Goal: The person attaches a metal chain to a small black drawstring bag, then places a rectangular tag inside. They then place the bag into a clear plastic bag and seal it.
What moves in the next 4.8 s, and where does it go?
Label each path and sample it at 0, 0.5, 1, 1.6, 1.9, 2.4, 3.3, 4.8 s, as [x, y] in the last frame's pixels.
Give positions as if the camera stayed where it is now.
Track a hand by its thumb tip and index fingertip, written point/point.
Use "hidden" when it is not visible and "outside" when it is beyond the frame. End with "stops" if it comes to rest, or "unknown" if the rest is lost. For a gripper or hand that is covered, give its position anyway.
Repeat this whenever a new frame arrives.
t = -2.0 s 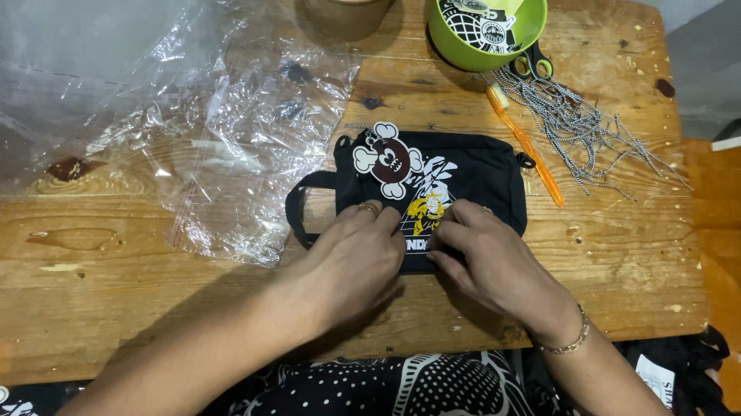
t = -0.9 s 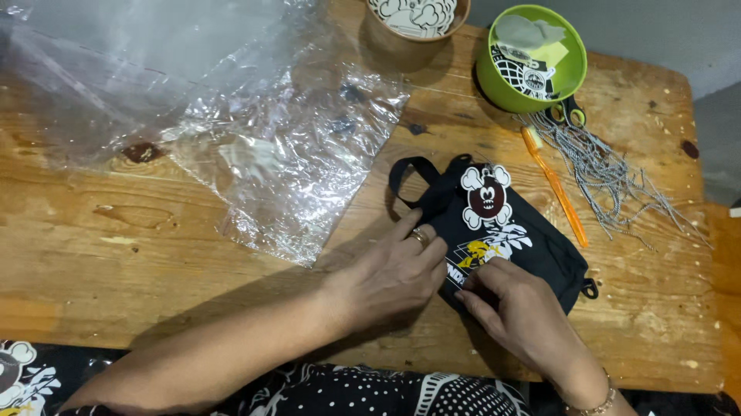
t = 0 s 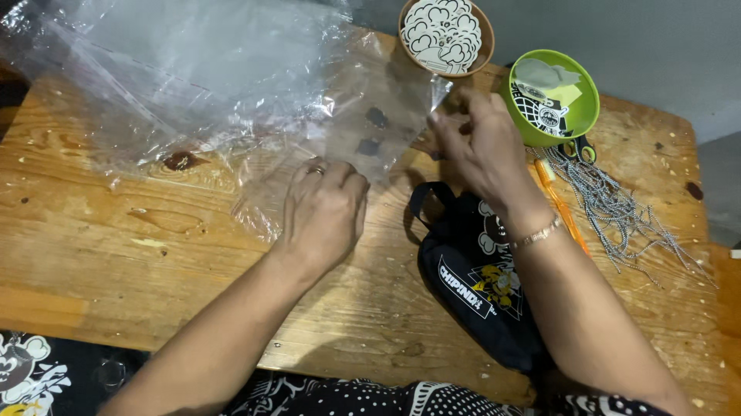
clear plastic bag: [342, 148] [376, 169] [404, 212] [419, 195] [400, 172] [404, 186] [411, 158] [372, 175]
left hand: [365, 194]/[360, 198] [417, 247]/[399, 205] [371, 168]/[366, 157] [346, 138]/[370, 149] [312, 122]/[318, 119] [265, 91]/[277, 101] [438, 219]/[415, 140] [436, 241]/[394, 146]
right hand: [431, 121]/[451, 106] [445, 147]/[451, 137] [501, 180]/[490, 175] [569, 239]/[492, 176] [518, 275]/[505, 249] [598, 255]/[574, 158] [498, 172]/[499, 158] [416, 188]/[401, 158]

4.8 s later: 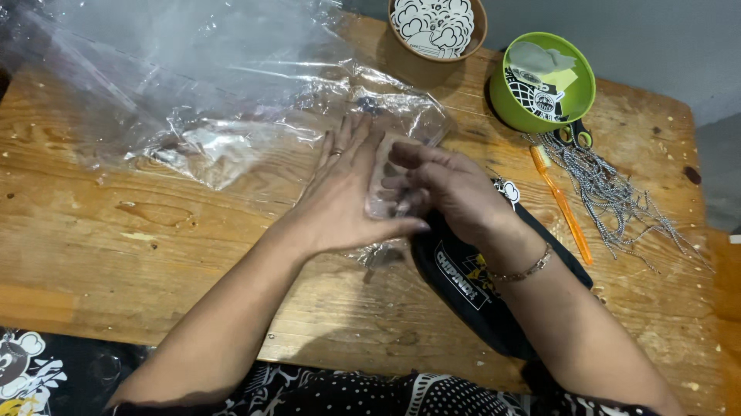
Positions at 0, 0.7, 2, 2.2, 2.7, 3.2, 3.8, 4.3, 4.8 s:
black printed pouch with skull tag: [486, 275] [486, 275] [486, 275] [486, 275] [486, 275] [486, 275] [500, 276] [491, 275] [481, 242]
clear plastic bag: [361, 162] [343, 148] [345, 130] [347, 128] [350, 137] [339, 136] [346, 140] [355, 144] [356, 153]
left hand: [428, 228]/[384, 132] [370, 203]/[379, 181] [360, 158]/[366, 153] [348, 154]/[360, 154] [351, 155]/[361, 145] [371, 181]/[378, 173] [373, 184]/[380, 176] [389, 189]/[394, 182] [405, 217]/[408, 212]
right hand: [407, 175]/[392, 145] [390, 161]/[392, 123] [368, 212]/[370, 197] [342, 205]/[348, 186] [355, 217]/[354, 217] [482, 222]/[506, 168] [491, 243]/[487, 199] [488, 242]/[488, 208] [478, 204]/[484, 170]

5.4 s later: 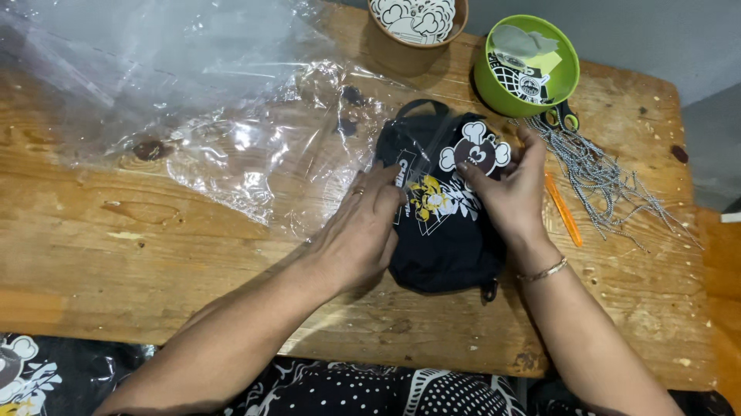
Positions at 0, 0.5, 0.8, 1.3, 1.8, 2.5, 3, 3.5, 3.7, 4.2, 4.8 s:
black printed pouch with skull tag: [445, 201] [440, 201] [432, 198] [426, 199] [426, 195] [404, 178] [397, 176] [398, 174] [395, 172] stops
clear plastic bag: [336, 144] [328, 147] [332, 145] [324, 141] [330, 137] [326, 138] [321, 137] [323, 134] [324, 134] [324, 124] [316, 115]
left hand: [386, 224]/[400, 201] [383, 227]/[384, 184] [386, 229]/[382, 180] [383, 235]/[385, 186] [368, 243]/[363, 223] [365, 256]/[366, 238] [380, 267]/[358, 243] [356, 251]/[351, 245] [354, 251]/[349, 248] [360, 252]/[348, 248] [336, 224]/[329, 215]
right hand: [459, 163]/[523, 126] [412, 216]/[424, 189] [388, 219]/[392, 179] [396, 243]/[392, 189] [435, 284]/[416, 236] [390, 255]/[386, 221] [442, 254]/[429, 193] [426, 261]/[413, 224] [423, 250]/[413, 219] [406, 248]/[403, 221] [404, 246]/[404, 219]

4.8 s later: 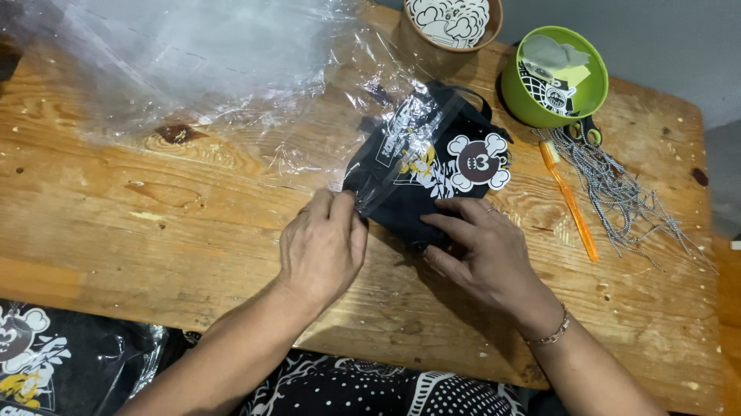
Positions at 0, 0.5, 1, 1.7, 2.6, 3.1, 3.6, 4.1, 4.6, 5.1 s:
black printed pouch with skull tag: [424, 169] [426, 167] [427, 167] [427, 168] [417, 172] [415, 171] [407, 172] [405, 175] [402, 178] [399, 190]
clear plastic bag: [347, 110] [353, 111] [351, 106] [351, 105] [344, 114] [340, 109] [338, 109] [341, 111] [330, 103] [337, 102]
left hand: [358, 221]/[352, 210] [357, 212]/[345, 209] [349, 186]/[343, 187] [342, 188]/[339, 186] [347, 216]/[353, 194] [329, 196]/[309, 184] [324, 205]/[313, 186] [333, 224]/[310, 183] [330, 219]/[280, 190] [357, 217]/[332, 169]
right hand: [424, 247]/[426, 220] [434, 242]/[430, 214] [437, 239]/[431, 212] [441, 235]/[437, 214] [402, 245]/[407, 223] [402, 246]/[409, 225] [387, 250]/[395, 226] [391, 255]/[394, 229] [439, 119]/[454, 77] [419, 136]/[427, 61]

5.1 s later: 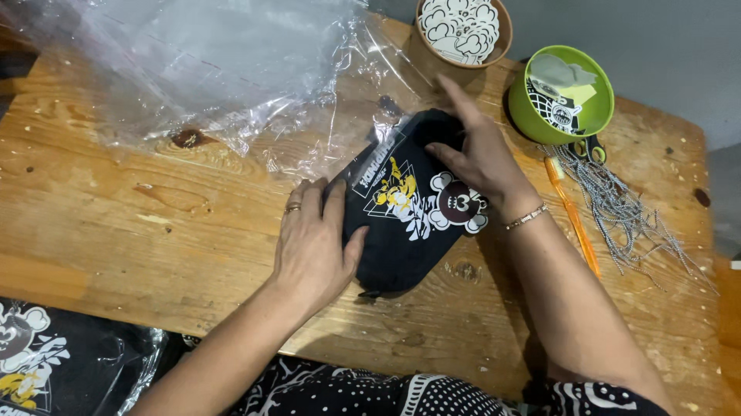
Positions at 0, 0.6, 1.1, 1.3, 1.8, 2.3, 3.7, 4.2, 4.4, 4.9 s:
black printed pouch with skull tag: [405, 201] [402, 202] [401, 203] [401, 204] [401, 207] [407, 214] [414, 228] [417, 228] [418, 230] [425, 229]
clear plastic bag: [347, 113] [349, 116] [354, 117] [354, 118] [360, 121] [357, 131] [383, 129] [389, 133] [384, 135] [398, 129]
left hand: [363, 227]/[339, 179] [352, 229]/[341, 210] [348, 220]/[340, 196] [345, 220]/[340, 208] [345, 219]/[333, 213] [356, 232]/[337, 239] [331, 215]/[282, 191] [334, 205]/[327, 191] [339, 213]/[333, 203] [352, 223]/[350, 212]
right hand: [426, 149]/[438, 76] [420, 140]/[442, 104] [428, 122]/[442, 111] [434, 121]/[442, 109] [450, 128]/[457, 123] [453, 157]/[461, 145] [480, 186]/[487, 186] [483, 186]/[490, 188] [483, 185]/[490, 188] [493, 187]/[500, 189]

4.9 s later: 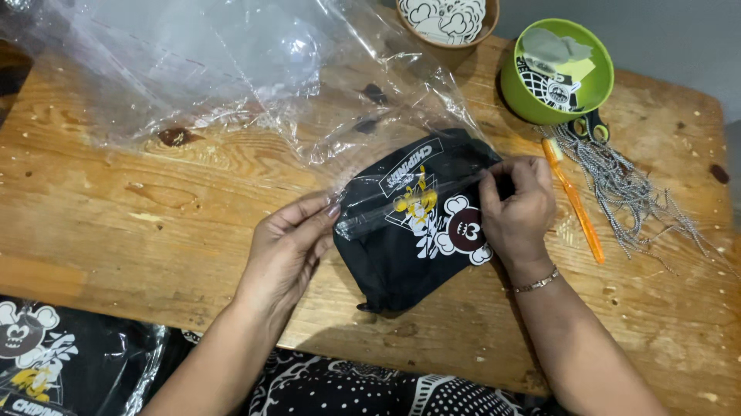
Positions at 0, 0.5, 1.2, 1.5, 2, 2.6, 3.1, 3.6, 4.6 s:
clear plastic bag: [382, 116] [389, 111] [390, 111] [386, 108] [372, 105] [372, 111] [376, 121] [382, 112] [375, 127]
left hand: [336, 213]/[335, 202] [345, 204]/[345, 206] [338, 214]/[325, 189] [330, 204]/[319, 198] [348, 208]/[319, 192] [317, 189]/[307, 196] [318, 223]/[315, 214] [326, 201]/[320, 199] [349, 232]/[329, 217]
right hand: [487, 172]/[494, 173] [487, 171]/[494, 172] [488, 172]/[496, 172] [485, 175]/[494, 175] [463, 187]/[475, 181] [466, 183]/[478, 186] [469, 183]/[481, 185] [477, 181]/[487, 188] [473, 181]/[488, 167]

